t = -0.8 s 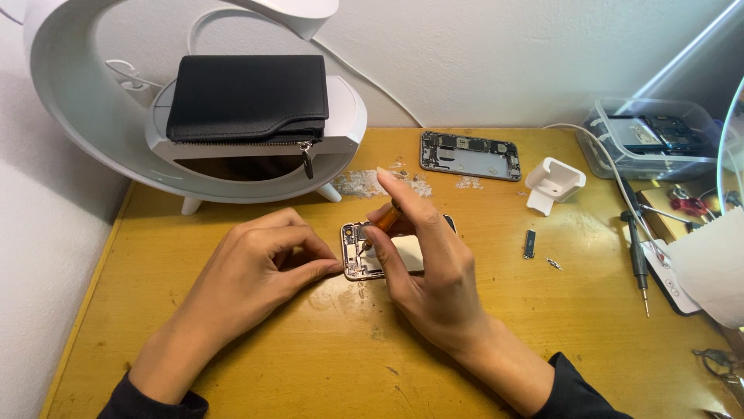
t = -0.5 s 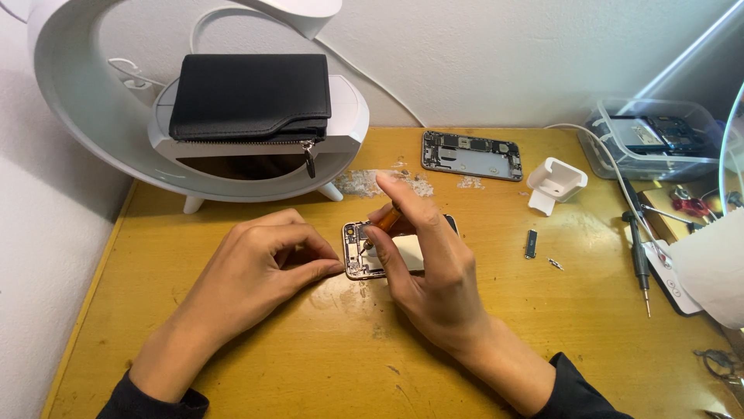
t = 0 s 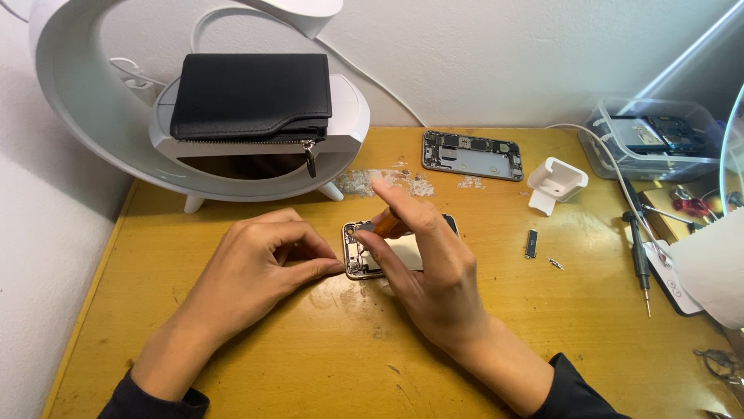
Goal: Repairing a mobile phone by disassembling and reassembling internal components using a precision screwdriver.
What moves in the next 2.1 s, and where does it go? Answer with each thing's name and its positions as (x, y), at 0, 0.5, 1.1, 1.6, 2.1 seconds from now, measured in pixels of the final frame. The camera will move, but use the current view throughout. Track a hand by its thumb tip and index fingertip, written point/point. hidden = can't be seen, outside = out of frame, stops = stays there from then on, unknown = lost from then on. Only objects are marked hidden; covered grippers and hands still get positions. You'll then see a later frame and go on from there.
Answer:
orange precision screwdriver: (385, 225) (373, 225) (370, 219) (363, 225) (370, 222)
left hand: (343, 267)/(335, 265) (342, 266)/(336, 263) (354, 252)/(338, 232) (351, 254)/(342, 229) (345, 244)/(345, 231)
right hand: (362, 235)/(382, 186) (358, 235)/(368, 186) (362, 240)/(364, 189) (356, 237)/(354, 190) (356, 237)/(364, 188)

